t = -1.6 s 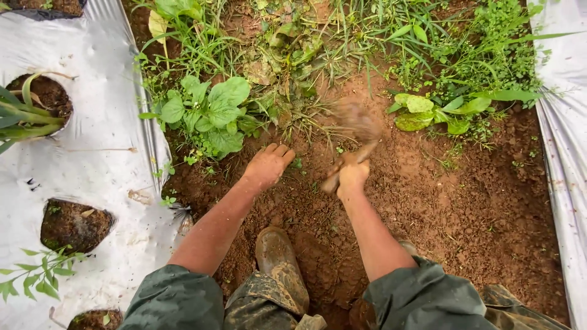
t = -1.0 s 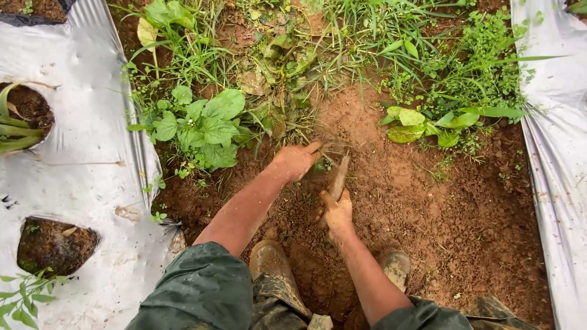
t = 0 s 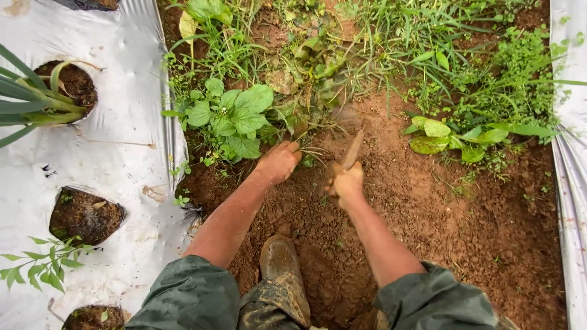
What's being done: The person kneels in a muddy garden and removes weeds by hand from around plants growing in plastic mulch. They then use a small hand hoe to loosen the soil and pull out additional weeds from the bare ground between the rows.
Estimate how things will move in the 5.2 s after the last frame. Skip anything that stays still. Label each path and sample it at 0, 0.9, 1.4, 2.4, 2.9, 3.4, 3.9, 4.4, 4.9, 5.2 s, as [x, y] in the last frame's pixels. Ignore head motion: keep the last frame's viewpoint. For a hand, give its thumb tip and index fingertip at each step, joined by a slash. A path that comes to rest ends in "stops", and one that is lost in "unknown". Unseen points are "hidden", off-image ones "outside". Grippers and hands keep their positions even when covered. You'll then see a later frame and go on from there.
small hand hoe with wooden handle: [354, 147] [350, 148] [370, 144] [374, 138] [385, 146] [354, 147] [347, 160] [364, 180] [391, 186] [412, 192]
left hand: [293, 160]/[294, 161] [276, 167]/[277, 166] [275, 167]/[275, 166] [271, 165]/[272, 166] [268, 170]/[272, 164] [271, 167]/[273, 164] [285, 173]/[303, 157] [278, 180]/[284, 175] [316, 188]/[336, 165] [297, 177]/[312, 168]
right hand: [334, 171]/[336, 164] [335, 173]/[335, 166] [339, 163]/[349, 160] [348, 154]/[354, 156] [352, 162]/[360, 160] [338, 164]/[349, 164] [333, 188]/[338, 182] [347, 211]/[350, 203] [369, 210]/[373, 207] [383, 210]/[390, 207]

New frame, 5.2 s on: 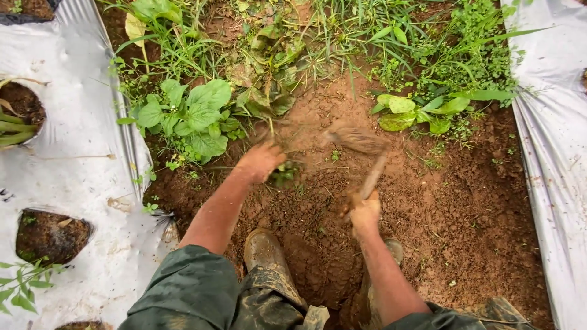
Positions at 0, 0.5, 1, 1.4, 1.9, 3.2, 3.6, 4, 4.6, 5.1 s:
small hand hoe with wooden handle: [376, 171] [394, 176] [362, 137] [292, 134] [303, 59] [282, 124] [306, 131] [258, 120] [322, 107] [314, 185]
bundle of muddy wilted weeds: [266, 78] [266, 78] [266, 78] [266, 78] [266, 78] [265, 138] [279, 168] [272, 179] [299, 205] [295, 202]
left hand: [268, 170]/[282, 159] [311, 169]/[346, 154] [251, 164]/[252, 161] [238, 167]/[243, 148] [238, 169]/[246, 147] [252, 189]/[253, 180] [264, 192]/[264, 185] [260, 199]/[261, 194] [268, 221]/[269, 216] [267, 224]/[271, 218]
right hand: [350, 192]/[357, 188] [365, 193]/[374, 191] [335, 152]/[338, 157] [286, 167]/[292, 159] [293, 93]/[302, 86] [285, 161]/[290, 153] [306, 168]/[312, 159] [269, 156]/[273, 141] [311, 134]/[318, 131] [331, 209]/[329, 197]

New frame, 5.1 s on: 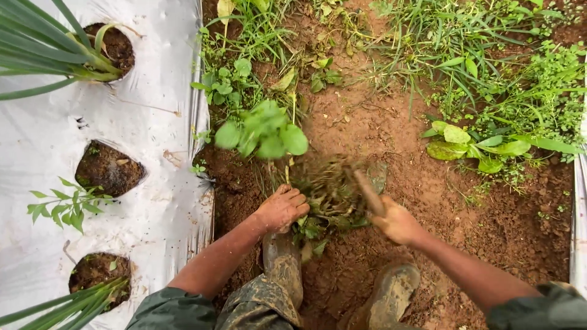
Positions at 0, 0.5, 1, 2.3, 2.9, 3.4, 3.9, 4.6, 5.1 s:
small hand hoe with wooden handle: [364, 186] [336, 129] [417, 193] [453, 183] stops
bundle of muddy wilted weeds: [328, 202] [329, 207] [345, 209] [342, 199] [325, 204] [327, 204] [341, 185] [343, 198] [336, 211]
left hand: [296, 215]/[303, 211] [294, 217]/[301, 212] [299, 223]/[309, 213] [305, 202]/[292, 178] [326, 200]/[294, 182] [341, 189]/[313, 185] [309, 186]/[300, 170] [338, 188]/[328, 168] [341, 196]/[322, 181]
right hand: [369, 216]/[367, 204] [327, 163]/[334, 155] [429, 233]/[433, 234] [425, 187]/[454, 172] [298, 249]/[320, 208] [333, 229]/[330, 199] [364, 205]/[375, 153] [359, 217]/[345, 174] [345, 217]/[356, 176]

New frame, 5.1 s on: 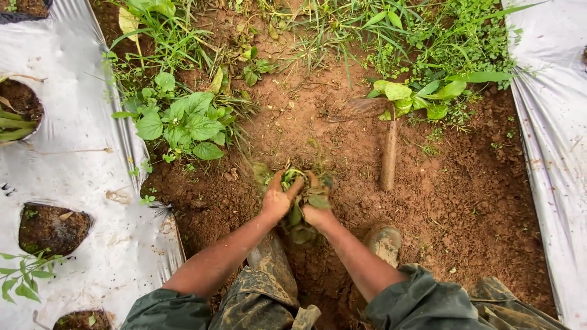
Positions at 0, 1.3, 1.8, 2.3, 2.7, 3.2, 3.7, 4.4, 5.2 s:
bundle of muddy wilted weeds: [298, 200] [401, 155] outside outside outside outside stops
left hand: [303, 182]/[284, 172] [440, 161]/[397, 130] outside outside outside outside outside outside outside
right hand: [309, 202]/[310, 159] [403, 218]/[415, 183] outside outside outside outside outside outside outside

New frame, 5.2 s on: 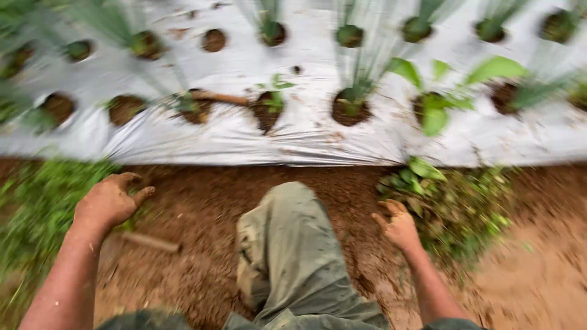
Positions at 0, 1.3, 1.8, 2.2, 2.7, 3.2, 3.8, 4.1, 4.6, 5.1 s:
small hand hoe with wooden handle: [142, 239] [142, 239] [142, 239] [142, 239] [142, 239] [142, 239] [109, 260] [75, 322] outside outside
left hand: [155, 190]/[140, 182] outside outside outside outside outside outside outside outside outside
right hand: [373, 215]/[379, 203] [165, 259]/[162, 252] [152, 321]/[151, 326] [149, 298]/[151, 296] [157, 275]/[152, 279] [170, 255]/[182, 234] [113, 281]/[122, 270] outside/[89, 326] outside outside

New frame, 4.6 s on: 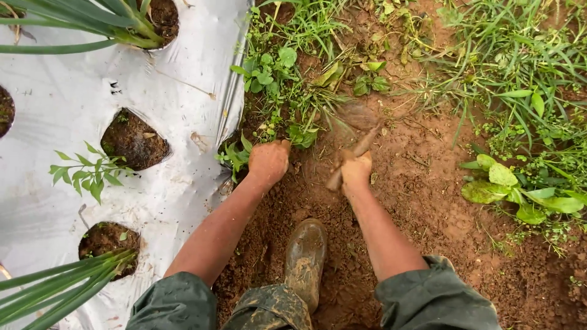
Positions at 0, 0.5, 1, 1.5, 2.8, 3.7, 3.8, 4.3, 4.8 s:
small hand hoe with wooden handle: [366, 142] [360, 140] [351, 154] [364, 150] [335, 185] [366, 167] stops
broad-leaved green weed: [264, 149] [265, 153] [261, 161] [255, 174] [267, 202] [257, 134] [255, 135] [247, 162] [262, 132]
left hand: [280, 155]/[279, 156] [277, 160]/[278, 161] [277, 170]/[276, 173] [271, 184]/[269, 189] [277, 211]/[271, 217] [273, 127]/[270, 123] [271, 129]/[267, 131] [259, 168]/[254, 170] [276, 118]/[278, 109]
right hand: [340, 157]/[348, 151] [340, 156]/[349, 150] [338, 175]/[342, 165] [347, 170]/[354, 160] [333, 208]/[333, 195] [348, 183]/[356, 179] stops

